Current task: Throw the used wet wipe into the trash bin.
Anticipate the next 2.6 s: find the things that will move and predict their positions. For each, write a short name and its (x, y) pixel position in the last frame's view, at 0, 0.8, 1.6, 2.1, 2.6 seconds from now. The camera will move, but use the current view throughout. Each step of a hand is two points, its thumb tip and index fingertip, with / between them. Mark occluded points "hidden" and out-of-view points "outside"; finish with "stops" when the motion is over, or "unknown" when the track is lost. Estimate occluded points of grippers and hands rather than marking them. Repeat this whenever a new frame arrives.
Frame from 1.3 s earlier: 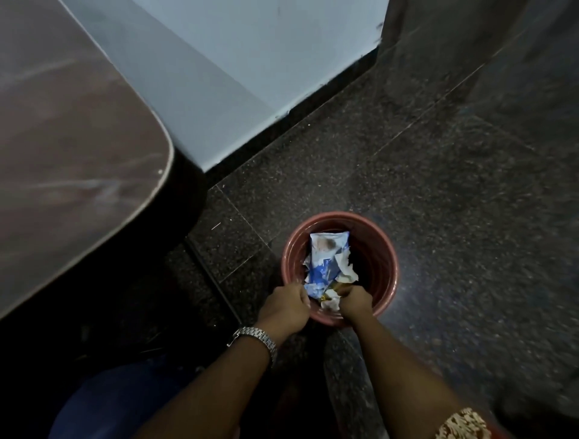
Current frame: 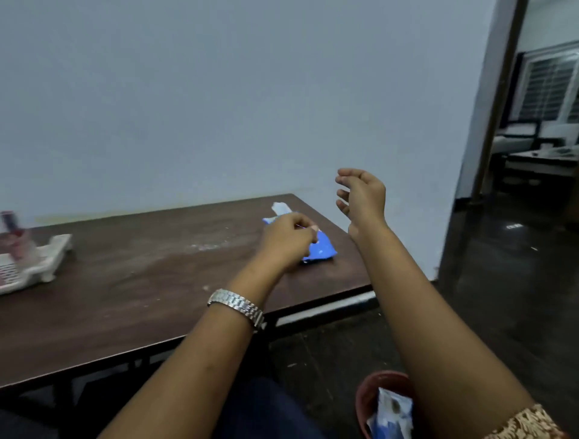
white plastic tray with toiletry bottles: (18, 267) (18, 267) (1, 285) (109, 251) (176, 233)
left hand: (313, 227)/(317, 231) outside outside (2, 264)/(16, 259) (98, 241)/(110, 234)
right hand: (345, 182)/(339, 172) (54, 248)/(67, 233) (57, 254)/(57, 250) (151, 225)/(147, 224) (216, 213)/(210, 213)

